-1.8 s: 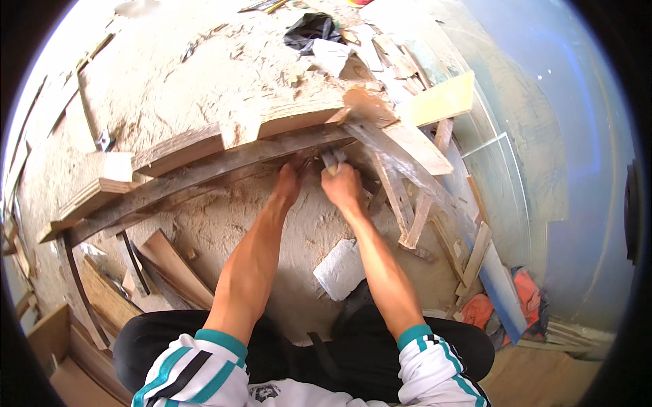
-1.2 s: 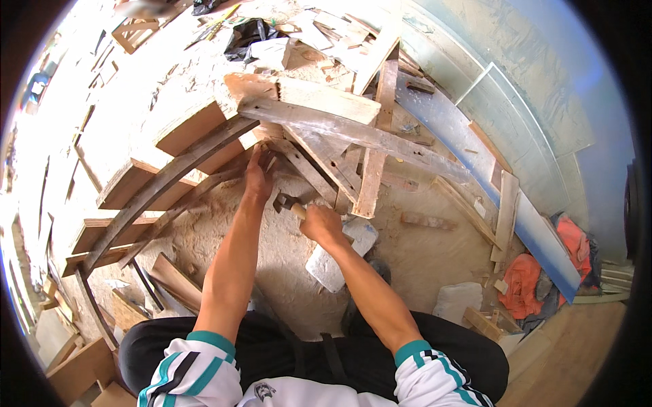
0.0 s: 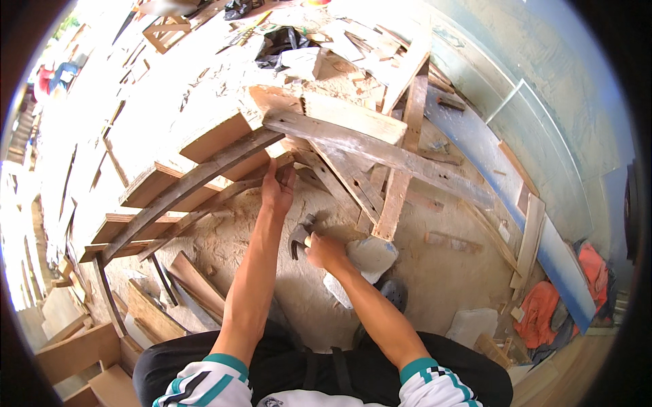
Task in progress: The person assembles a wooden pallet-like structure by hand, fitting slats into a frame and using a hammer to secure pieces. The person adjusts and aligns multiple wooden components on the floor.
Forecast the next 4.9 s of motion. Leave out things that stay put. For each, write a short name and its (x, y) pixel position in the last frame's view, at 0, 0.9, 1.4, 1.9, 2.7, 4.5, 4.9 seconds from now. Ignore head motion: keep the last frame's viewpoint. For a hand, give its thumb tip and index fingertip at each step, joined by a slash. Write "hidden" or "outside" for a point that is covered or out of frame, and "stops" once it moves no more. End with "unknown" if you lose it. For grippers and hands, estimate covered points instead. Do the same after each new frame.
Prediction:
slatted wooden frame structure: (267, 142) (268, 148) (258, 147) (253, 156) (261, 142) (231, 134) (238, 128)
left hand: (271, 161)/(277, 159) (280, 160)/(282, 160) (248, 171)/(255, 168) (193, 204)/(201, 196) (184, 192)/(202, 171) (245, 172)/(242, 168) (311, 189)/(306, 178)
right hand: (307, 250)/(316, 242) (309, 250)/(319, 238) (310, 118)/(326, 121) (400, 84)/(401, 99) (427, 99)/(431, 107) (391, 107)/(392, 111) (408, 104)/(409, 107)

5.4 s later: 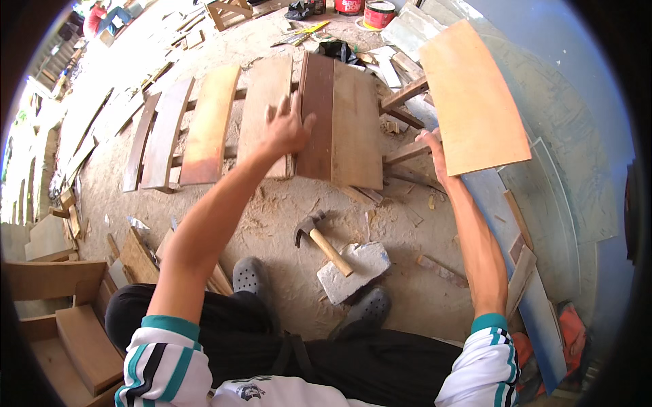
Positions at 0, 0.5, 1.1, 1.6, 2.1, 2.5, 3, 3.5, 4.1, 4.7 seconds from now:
slatted wooden frame structure: (289, 124) (300, 125) (301, 129) (300, 131) (300, 126) (301, 128) (304, 129) (286, 128) (286, 127) (280, 128)
left hand: (318, 116)/(300, 92) (315, 118)/(300, 96) (318, 120)/(302, 94) (318, 124)/(300, 94) (323, 123)/(303, 94) (319, 118)/(304, 89) (333, 115)/(307, 78) (333, 114)/(306, 82) (206, 118)/(186, 103) unknown
right hand: (428, 136)/(432, 142) (427, 141)/(433, 146) (430, 141)/(440, 140) (431, 146)/(429, 151) (431, 146)/(434, 158) (424, 149)/(427, 165) (416, 161)/(437, 151) (491, 117)/(513, 94) (490, 111)/(512, 89) (484, 113)/(507, 89)

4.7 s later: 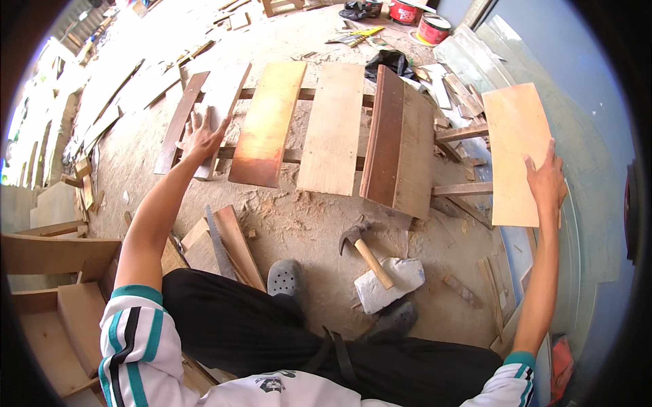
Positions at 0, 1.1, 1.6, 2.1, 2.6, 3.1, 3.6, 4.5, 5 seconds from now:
right hand: (531, 158)/(554, 140) (536, 156)/(554, 141) (541, 161)/(558, 145) (538, 158)/(557, 137) (539, 157)/(559, 139) (534, 159)/(558, 144) (394, 105)/(404, 100) (363, 118)/(389, 99) (380, 186)/(384, 149)

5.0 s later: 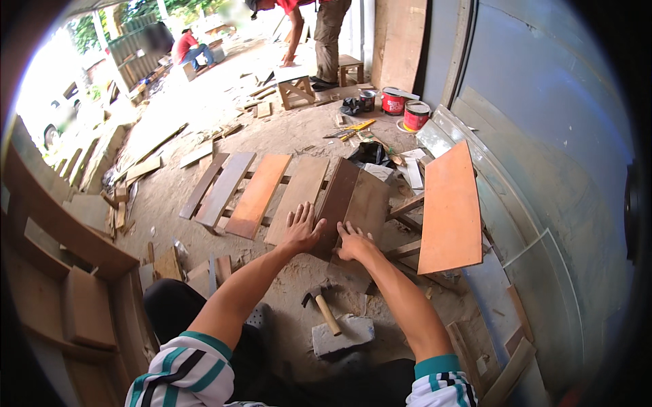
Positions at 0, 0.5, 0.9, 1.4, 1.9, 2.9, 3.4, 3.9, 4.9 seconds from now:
slatted wooden frame structure: (308, 201) (308, 201) (308, 201) (301, 203) (304, 205) (293, 195) (296, 196) (299, 193) (311, 198)
left hand: (325, 222)/(310, 205) (325, 265)/(306, 239) (279, 247)/(290, 249) (256, 222)/(269, 211) (263, 217)/(272, 214) (238, 191)/(261, 174) (252, 184)/(271, 171) (272, 174)/(279, 170) (325, 208)/(330, 213)
right hand: (334, 249)/(342, 222) (343, 276)/(353, 240) (368, 286)/(382, 264) (377, 284)/(409, 262) (385, 268)/(400, 262) (377, 259)/(405, 251) (385, 249)/(404, 246) (384, 235)/(405, 237) (377, 237)/(409, 227)

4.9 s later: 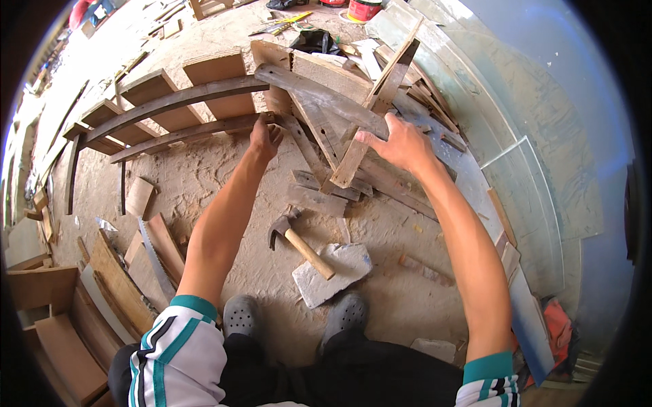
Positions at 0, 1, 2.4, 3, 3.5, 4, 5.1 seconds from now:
slatted wooden frame structure: (250, 100) (251, 98) (245, 95) (244, 94) (244, 93) (240, 88) (249, 96)
left hand: (265, 115)/(271, 119) (267, 114)/(272, 118) (257, 95)/(268, 98) (250, 71)/(262, 91) (272, 69)/(267, 81) (259, 96)/(239, 108) (228, 111)/(226, 81)

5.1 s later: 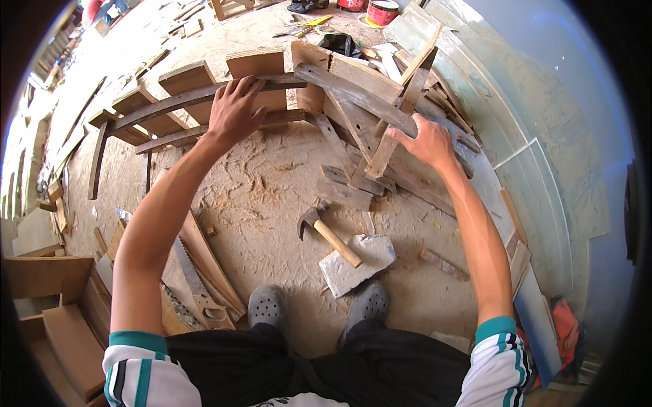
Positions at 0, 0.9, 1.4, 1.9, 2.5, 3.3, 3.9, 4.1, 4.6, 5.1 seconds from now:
slatted wooden frame structure: (280, 94) (278, 94) (279, 92) (279, 99) (298, 118) (309, 149) (310, 157) (303, 155) (304, 149) (304, 149)
left hand: (263, 106)/(262, 78) (223, 94)/(199, 52) (179, 104)/(159, 76) (176, 110)/(158, 73) (198, 97)/(200, 76) (238, 105)/(242, 95) (248, 110)/(247, 99) (254, 124)/(251, 112) (313, 175)/(308, 156) (321, 180)/(311, 159)
right hand: (390, 134)/(419, 117) (423, 148)/(438, 134) (429, 149)/(439, 137) (452, 131)/(458, 112) (502, 111)/(507, 94) (472, 114)/(480, 101) (454, 114)/(455, 101) (447, 108)/(447, 91) (428, 111)/(441, 95) (495, 151)/(503, 151)

